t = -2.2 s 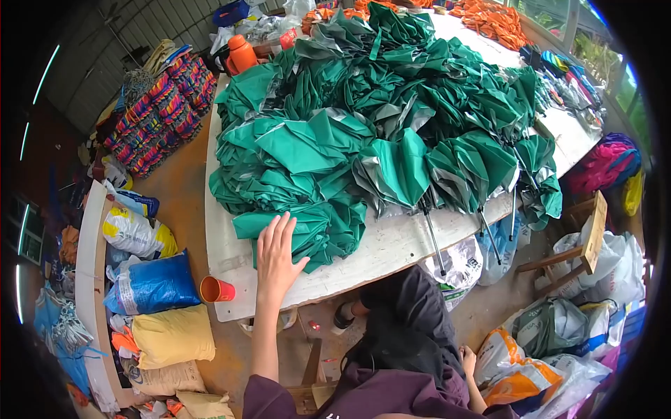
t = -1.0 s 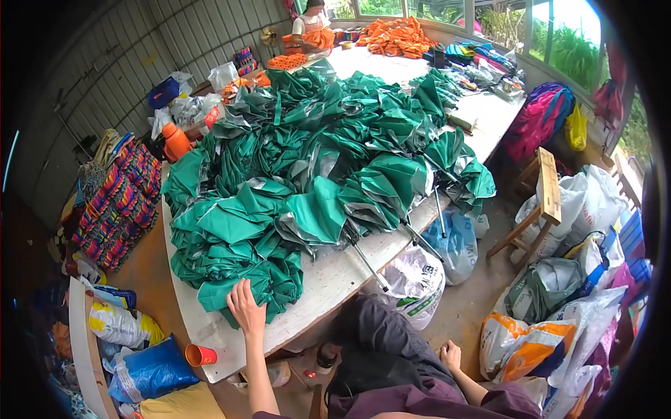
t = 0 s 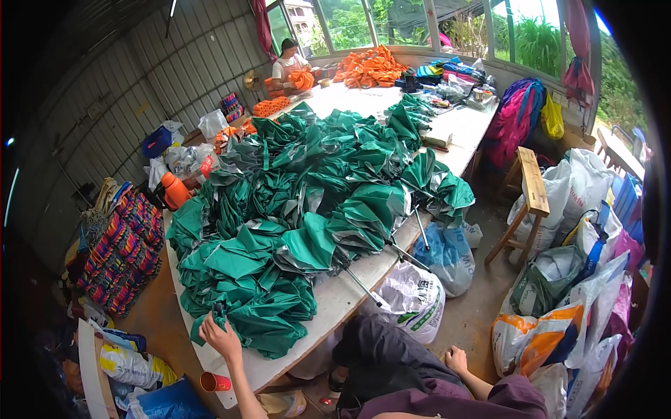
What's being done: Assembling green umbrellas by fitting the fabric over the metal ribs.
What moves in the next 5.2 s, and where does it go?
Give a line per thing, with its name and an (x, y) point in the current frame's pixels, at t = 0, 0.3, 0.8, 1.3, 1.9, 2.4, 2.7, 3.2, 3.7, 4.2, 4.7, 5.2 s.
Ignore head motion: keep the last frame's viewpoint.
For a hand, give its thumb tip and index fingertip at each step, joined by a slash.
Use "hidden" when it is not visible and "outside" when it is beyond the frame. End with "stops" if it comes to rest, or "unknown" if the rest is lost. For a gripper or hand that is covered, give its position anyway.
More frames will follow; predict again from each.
green folding umbrella: (237, 312) (237, 312) (237, 312) (244, 317) (239, 316) (191, 318) (193, 345) (249, 355) (284, 350) (294, 333) (300, 341) (299, 335)
small metal thread snips: hidden hidden (414, 319) hidden hidden hidden hidden (321, 338) (342, 349) (337, 354) hidden hidden
left hand: (223, 319)/(211, 312) (225, 316)/(211, 309) (261, 338)/(246, 317) (268, 344)/(256, 321) (226, 326)/(217, 317) (168, 339)/(163, 335) (163, 373)/(161, 366) (221, 363)/(228, 351) (228, 352)/(244, 344) (291, 403)/(303, 400) (319, 370)/(328, 370) (317, 367)/(318, 364)
right hand: (447, 353)/(450, 353) (446, 351)/(448, 352) (412, 323)/(417, 325) (314, 335)/(299, 321) (305, 334)/(296, 327) (299, 327)/(291, 322) (301, 318)/(290, 311) (313, 346)/(302, 336) (326, 358)/(326, 364) (326, 358)/(323, 365) (321, 365)/(326, 375) (313, 358)/(313, 367)

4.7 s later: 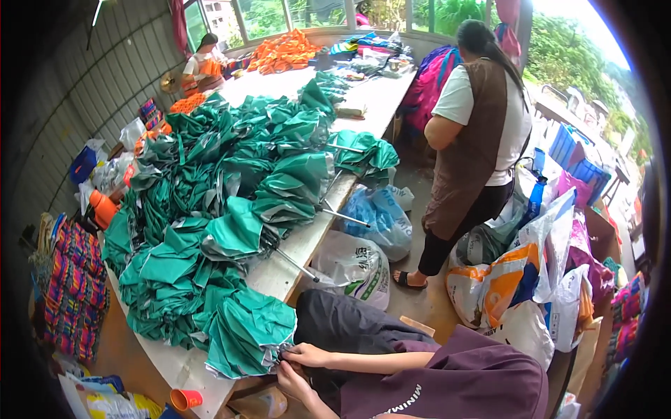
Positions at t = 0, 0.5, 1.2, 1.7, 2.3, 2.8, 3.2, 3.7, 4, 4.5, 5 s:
green folding umbrella: (250, 333) (245, 327) (244, 305) (245, 302) (251, 306) (270, 330) (274, 333) stops
small metal thread snips: hidden hidden hidden hidden (305, 320) (317, 351) (328, 355) (334, 350) (336, 351) (331, 371) (290, 381)
left hand: (280, 360)/(289, 359) (277, 358)/(277, 354) (329, 375)/(339, 374) (349, 333)/(359, 347) (335, 406)/(346, 411) (300, 358)/(300, 351) (289, 375)/(281, 366) (270, 386)/(261, 380) (273, 390)/(272, 386) (278, 395)/(271, 387) (278, 395)/(272, 398)
right hand: (280, 354)/(289, 363) (269, 349)/(273, 359) (273, 333)/(275, 341) (280, 324)/(290, 331) (297, 325)/(299, 326) (317, 355)/(319, 351) (324, 361)/(327, 353) (328, 358)/(328, 348) (329, 359)/(328, 349) (327, 376)/(319, 364) (288, 391)/(274, 380)

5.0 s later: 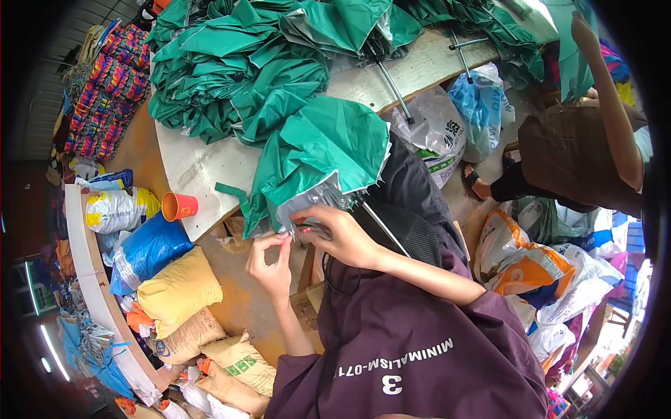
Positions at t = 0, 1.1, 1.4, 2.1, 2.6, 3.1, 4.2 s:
left hand: (288, 237)/(280, 239) (300, 238)/(295, 234) (294, 236)/(292, 236) (290, 237)/(289, 238) (296, 238)/(295, 237) stops
right hand: (304, 239)/(295, 218) (305, 232)/(300, 217) (310, 232)/(303, 215) (320, 238)/(316, 213) (315, 237)/(312, 221) (319, 243)/(315, 226) (312, 236)/(307, 220)

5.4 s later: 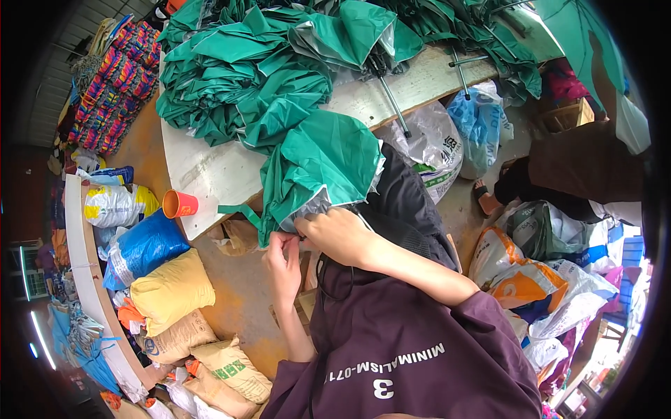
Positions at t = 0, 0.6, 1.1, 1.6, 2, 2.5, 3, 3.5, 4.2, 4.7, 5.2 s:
green folding umbrella: (320, 168) (320, 169) (321, 167) (310, 173) (306, 175) (307, 174) (313, 175) (323, 173) stops
small metal thread snips: hidden hidden (303, 230) (317, 227) (325, 227) (327, 225) (362, 243) (391, 256) (391, 262) (335, 244) (338, 243)
left hand: (295, 239)/(291, 241) (292, 239)/(290, 240) (277, 242)/(282, 241) (239, 262)/(245, 260) (210, 304)/(210, 302) (207, 302)/(205, 298) (316, 240)/(307, 234) (319, 239)/(315, 233) (318, 245)/(308, 241) (321, 247)/(311, 240) (317, 245)/(314, 241)
right hand: (309, 244)/(309, 228) (303, 244)/(307, 228) (300, 239)/(302, 225) (310, 237)/(302, 223) (323, 231)/(312, 219) (325, 231)/(314, 217) (324, 234)/(316, 220) (391, 264)/(393, 248) (389, 267)/(391, 249) (329, 251)/(320, 238) (327, 249)/(320, 236)

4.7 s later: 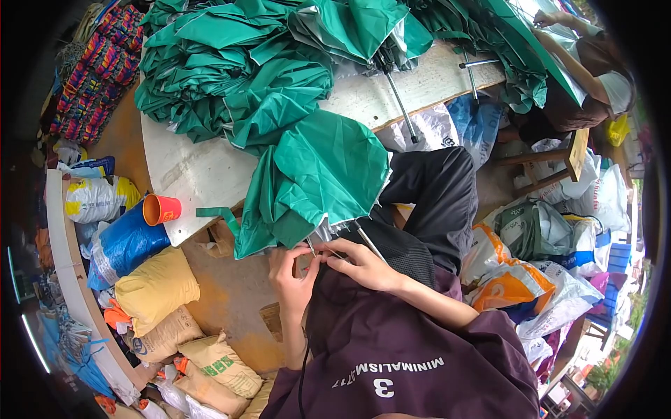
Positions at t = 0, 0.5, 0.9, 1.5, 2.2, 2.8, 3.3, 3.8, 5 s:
left hand: (318, 258)/(307, 251) (314, 255)/(310, 251) (307, 252)/(305, 250) (306, 251)/(301, 250) (305, 250)/(296, 243) (305, 251)/(297, 246) (311, 262)/(309, 259) (336, 241)/(329, 234) (310, 248)/(309, 247)
right hand: (327, 263)/(317, 247) (325, 261)/(317, 246) (332, 266)/(333, 245) (329, 258)/(327, 248) (324, 251)/(319, 240) (317, 249)/(319, 237) (376, 247)/(373, 234) (374, 253)/(373, 242) (329, 264)/(320, 241)

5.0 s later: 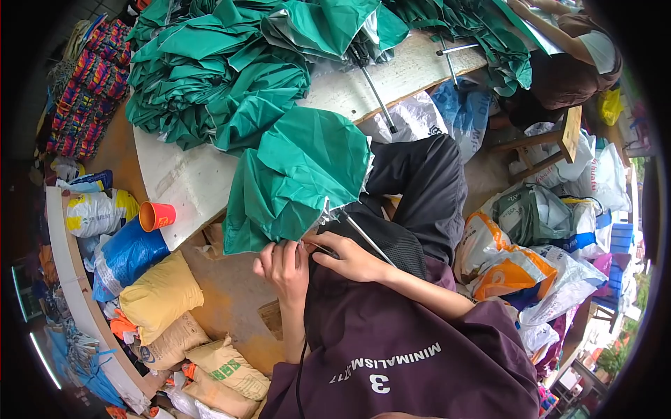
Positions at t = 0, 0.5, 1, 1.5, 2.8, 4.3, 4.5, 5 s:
small metal thread snips: (324, 249) (318, 252) (323, 252) (321, 251) (312, 240) stops
left hand: (297, 244)/(296, 244) (295, 249)/(293, 243) (287, 250)/(287, 242) (290, 249)/(288, 243) (293, 247)/(288, 249) (289, 248)/(285, 234) stops
right hand: (315, 259)/(305, 237) (313, 260)/(303, 243) (317, 258)/(305, 242) (317, 258)/(306, 242) (303, 243)/(305, 237) stops

